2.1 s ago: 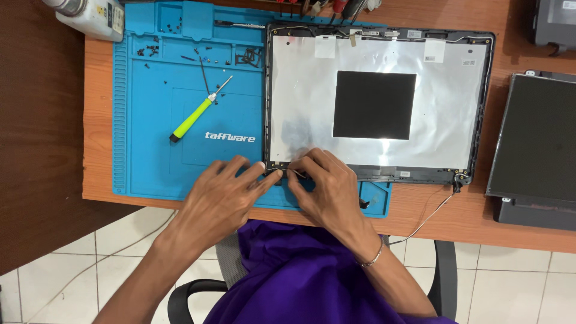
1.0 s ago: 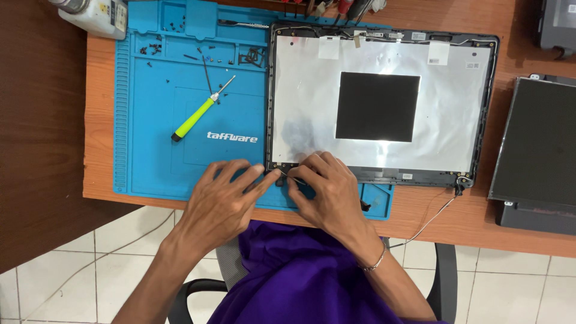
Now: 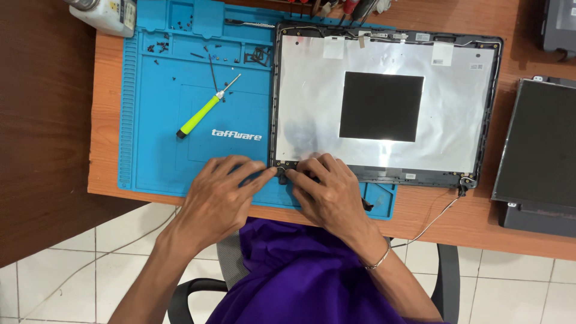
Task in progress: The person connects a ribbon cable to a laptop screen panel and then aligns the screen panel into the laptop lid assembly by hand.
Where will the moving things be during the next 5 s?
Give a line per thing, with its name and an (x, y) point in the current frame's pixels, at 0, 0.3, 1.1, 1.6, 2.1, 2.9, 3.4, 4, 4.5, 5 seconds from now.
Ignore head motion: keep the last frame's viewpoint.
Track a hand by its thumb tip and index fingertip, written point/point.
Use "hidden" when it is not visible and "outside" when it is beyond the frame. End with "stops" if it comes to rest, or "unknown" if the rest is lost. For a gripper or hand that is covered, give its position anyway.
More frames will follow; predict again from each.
left hand: (244, 193)/(272, 171) (248, 190)/(274, 166) (244, 189)/(273, 168) (247, 194)/(273, 167) (252, 197)/(273, 167) (245, 190)/(273, 167) (250, 190)/(273, 169) (260, 178)/(278, 159) (247, 157)/(284, 166) (251, 167)/(286, 164)
right hand: (296, 187)/(290, 172) (297, 186)/(288, 172) (296, 186)/(289, 172) (295, 177)/(293, 167) (293, 168)/(293, 163) (299, 175)/(292, 165) (290, 170)/(291, 164) (292, 177)/(293, 167) (293, 183)/(295, 175) (298, 184)/(299, 171)

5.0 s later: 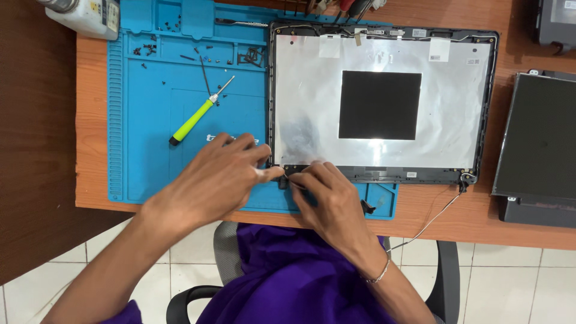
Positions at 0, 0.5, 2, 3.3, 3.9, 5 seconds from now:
thin laptop display cable: (291, 181) (300, 175) (284, 172) (284, 171) (285, 171) (294, 171)
left hand: (245, 173)/(282, 167) (260, 202)/(253, 193) (238, 187)/(271, 169) (246, 192)/(269, 173) (247, 192)/(266, 173) (252, 192)/(268, 169)
right hand: (295, 188)/(296, 175) (297, 180)/(302, 172) (303, 192)/(291, 176) (294, 181)/(296, 176) (296, 180)/(299, 176) (312, 179)/(316, 172)

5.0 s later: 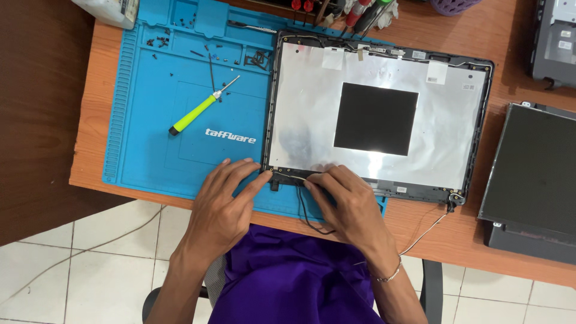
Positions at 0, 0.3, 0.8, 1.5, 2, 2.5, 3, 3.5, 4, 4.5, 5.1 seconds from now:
thin laptop display cable: (292, 177) (292, 180) (292, 181) (300, 176) (296, 178) (296, 181) (294, 182) (290, 179) (283, 181) stops
left hand: (247, 194)/(267, 172) (246, 195)/(266, 172) (254, 200)/(274, 173) (276, 200)/(287, 178) (295, 214)/(303, 205) (282, 218)/(292, 212) (264, 215)/(272, 209) (262, 213)/(273, 203) (270, 210)/(275, 201) (286, 211)/(284, 202) (275, 203)/(274, 185)
right hand: (309, 187)/(313, 181) (310, 191)/(311, 185) (308, 192)/(312, 188) (314, 183)/(316, 177) (313, 184)/(314, 177) (313, 183)/(316, 178) (310, 182)/(314, 180) (303, 180)/(305, 176) (307, 191)/(287, 176) (303, 202)/(286, 178) (307, 193)/(285, 178)

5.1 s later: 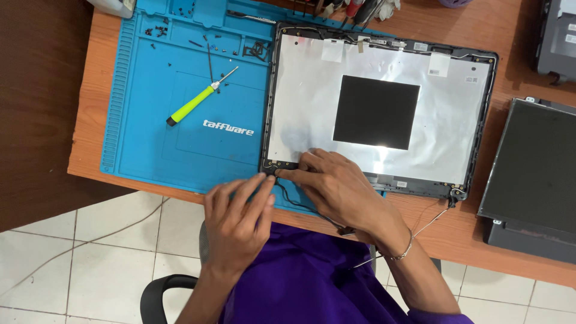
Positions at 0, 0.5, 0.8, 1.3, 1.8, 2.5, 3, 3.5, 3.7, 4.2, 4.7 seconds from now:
thin laptop display cable: (279, 179) (290, 175) (291, 175) (295, 174) (295, 175) (301, 173) (302, 173) (295, 172) (295, 174) (296, 172) (307, 173)
left hand: (271, 197)/(269, 179) (273, 192)/(277, 176) (273, 193)/(277, 176) (278, 198)/(284, 176) (277, 202)/(288, 176) (274, 205)/(293, 176) (276, 205)/(293, 176) (278, 203)/(285, 173) (280, 205)/(287, 174) (275, 203)/(286, 173) (276, 198)/(281, 177)
right hand: (303, 187)/(281, 172) (308, 187)/(306, 177) (313, 184)/(310, 176) (315, 182)/(313, 174) (315, 194)/(306, 176) (317, 178)/(314, 164) (314, 176)/(312, 163) (307, 178)/(306, 170) (307, 178)/(306, 170) (309, 173)/(309, 165) (337, 185)/(348, 165)

